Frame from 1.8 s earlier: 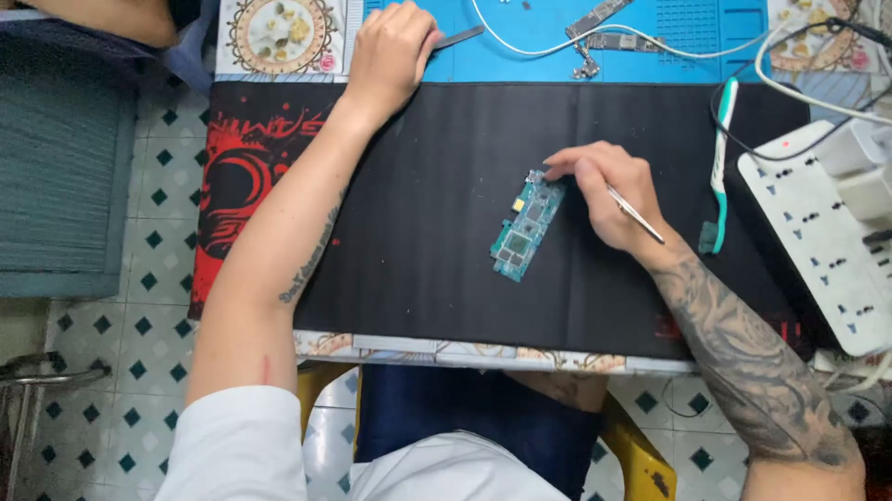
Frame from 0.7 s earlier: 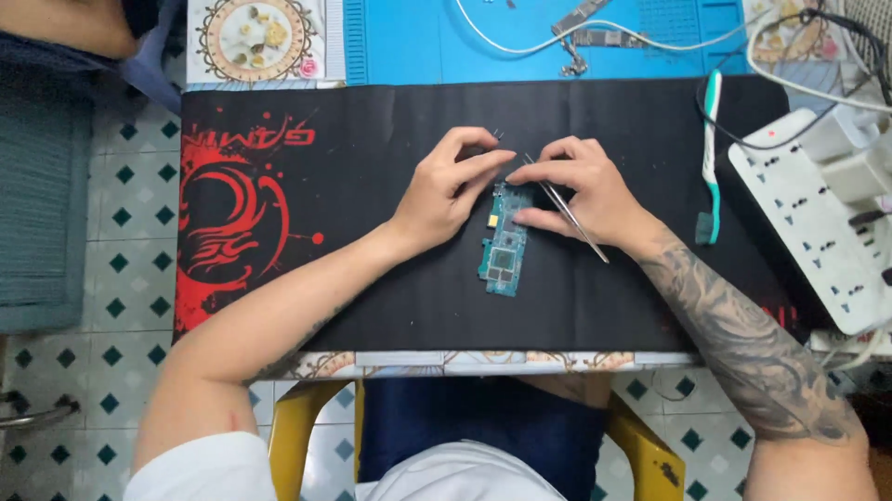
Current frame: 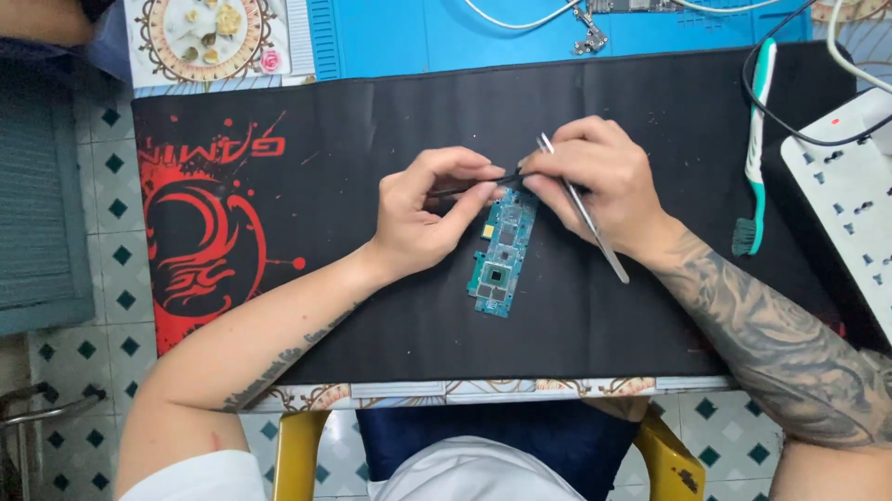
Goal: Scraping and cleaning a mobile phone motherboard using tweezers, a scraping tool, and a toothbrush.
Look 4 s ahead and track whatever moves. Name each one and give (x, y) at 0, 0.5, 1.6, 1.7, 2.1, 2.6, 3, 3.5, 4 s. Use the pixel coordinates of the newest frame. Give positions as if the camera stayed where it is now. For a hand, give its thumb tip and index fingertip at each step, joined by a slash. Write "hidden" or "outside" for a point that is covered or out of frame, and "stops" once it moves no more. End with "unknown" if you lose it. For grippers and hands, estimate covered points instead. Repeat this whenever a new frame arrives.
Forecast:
blue-green phone motherboard: (503, 252) (503, 254) (532, 255) stops
silver tweezers: (584, 212) (573, 230) (619, 210) (622, 212) (620, 217) (621, 214) (614, 213) (616, 225) (617, 222)
black scraping tool: (467, 188) (451, 183) (466, 208) stops
left hand: (490, 186)/(491, 162) (496, 187)/(495, 184) (506, 211)/(512, 203) stops
right hand: (527, 175)/(525, 171) (514, 237)/(504, 188) (539, 212)/(550, 212) (544, 215)/(560, 220) (547, 221)/(562, 230) (550, 216)/(565, 224) (543, 215)/(552, 218) (544, 223)/(558, 232) (546, 222)/(559, 230)

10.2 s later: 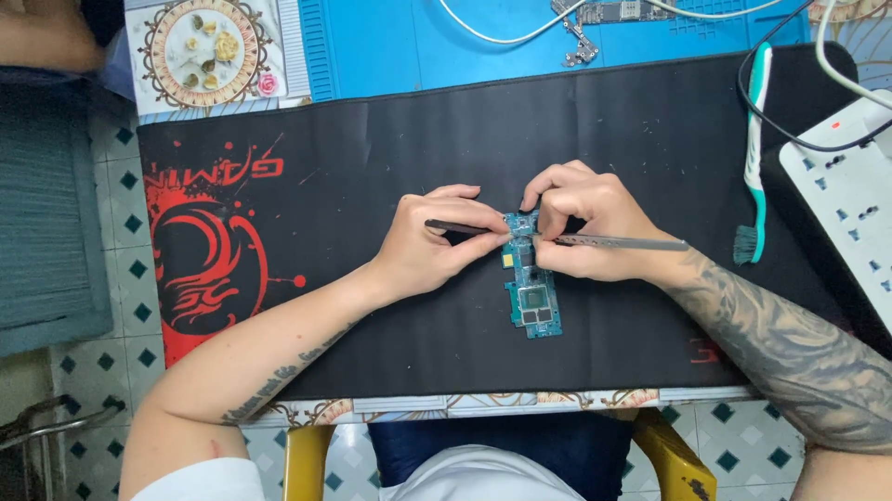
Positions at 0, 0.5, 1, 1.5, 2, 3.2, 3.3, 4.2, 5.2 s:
right hand: (543, 236)/(554, 248) (543, 234)/(557, 246) (540, 239)/(555, 251) (536, 230)/(547, 231) (547, 236)/(560, 242) stops

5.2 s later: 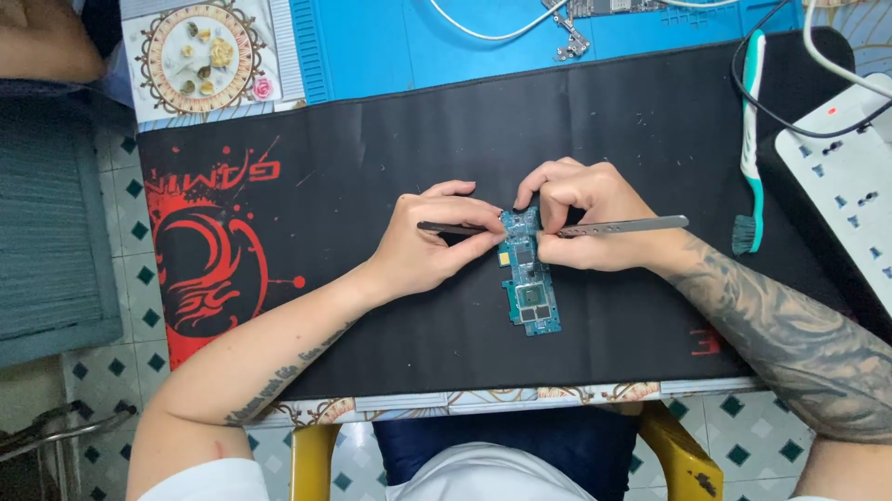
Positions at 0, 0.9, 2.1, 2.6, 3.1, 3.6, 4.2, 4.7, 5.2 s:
silver tweezers: (605, 227) (603, 232) (542, 170) stops
black scraping tool: (460, 228) (461, 230) (437, 216) (435, 218) (438, 219) (408, 213) hidden hidden hidden
teal and white toothbrush: (748, 143) (748, 143) (750, 142) (632, 203) (656, 172) (601, 178) stops
left hand: (495, 233)/(504, 228) (497, 234)/(506, 229) (487, 224)/(483, 199) (470, 217)/(490, 211) (474, 217)/(494, 215) (440, 215)/(474, 215) (525, 290)/(512, 209) (523, 294)/(502, 206) (522, 292)/(504, 207)
right hand: (541, 233)/(555, 241) (535, 234)/(551, 242) (713, 117)/(747, 73) (645, 169)/(659, 73) (700, 155)/(642, 150) (601, 189)/(608, 172) (546, 214)/(586, 194) (545, 210)/(592, 197) (547, 211)/(590, 202)

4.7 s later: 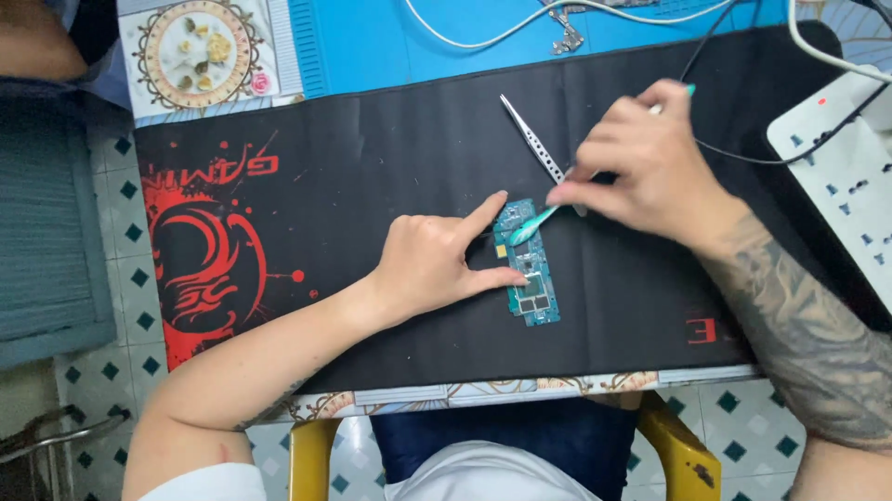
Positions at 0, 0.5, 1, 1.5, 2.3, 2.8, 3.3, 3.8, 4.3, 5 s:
silver tweezers: (541, 153) (541, 153) (541, 153) (541, 153) (541, 153) (541, 153) (541, 153) (546, 172) (546, 201) (535, 212)
black scraping tool: hidden hidden hidden (483, 269) (491, 270) (492, 269) (493, 267) (472, 265) (446, 243) (440, 257)
teal and white toothbrush: (599, 167) (599, 173) (587, 191) (603, 149) (592, 154) (595, 183) (641, 143) (689, 88) stops
left hand: (522, 283)/(500, 196) (522, 281)/(503, 197) (521, 284)/(503, 183) (521, 289)/(509, 196) (526, 287)/(507, 192) (523, 288)/(506, 190) (524, 288)/(508, 194) (501, 247)/(499, 241) (491, 222)/(496, 222) (485, 205)/(500, 193)
right hand: (543, 199)/(590, 185) (545, 201)/(587, 191) (540, 229)/(584, 209) (546, 181)/(591, 164) (532, 181)/(584, 171) (555, 220)/(593, 200) (588, 179)/(627, 156) (538, 175)/(549, 156) (539, 163)/(530, 145) (525, 212)/(509, 190)

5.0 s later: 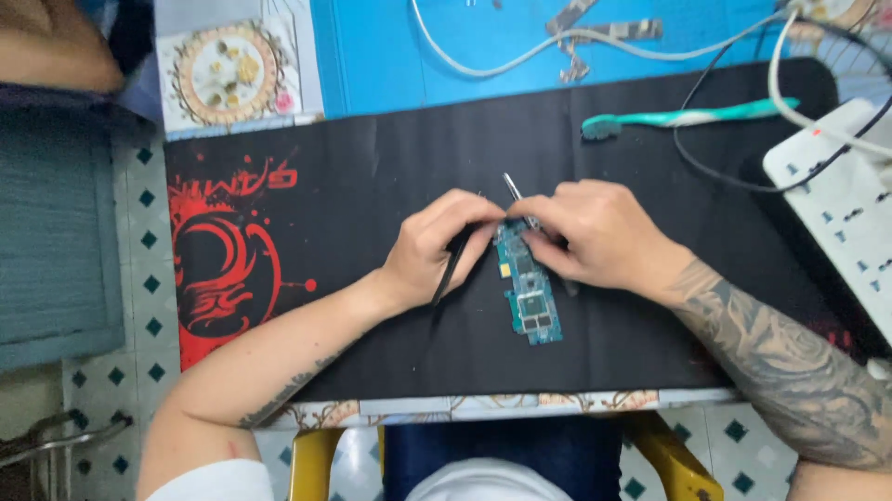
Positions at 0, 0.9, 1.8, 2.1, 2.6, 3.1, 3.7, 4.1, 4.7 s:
silver tweezers: (539, 231) (542, 218) (611, 214) (583, 202) (588, 211) (588, 217) (583, 224) (591, 225) (591, 227)
black scraping tool: (449, 271) (437, 249) (442, 247) (456, 231) (459, 248) stops
left hand: (493, 223)/(506, 213) (491, 235)/(499, 200) (478, 218)/(497, 195) (494, 226)/(508, 209) (501, 235)/(516, 230) (496, 232)/(515, 229) (499, 243)/(514, 239) (494, 239)/(512, 237) (494, 238)/(512, 235)
right hand: (530, 230)/(515, 210) (565, 193)/(572, 194) (609, 181)/(557, 205) (549, 205)/(555, 207) (541, 219)/(553, 215) (535, 222)/(553, 224) (532, 225)/(543, 230) (536, 228)/(548, 236) (536, 230)/(548, 237)

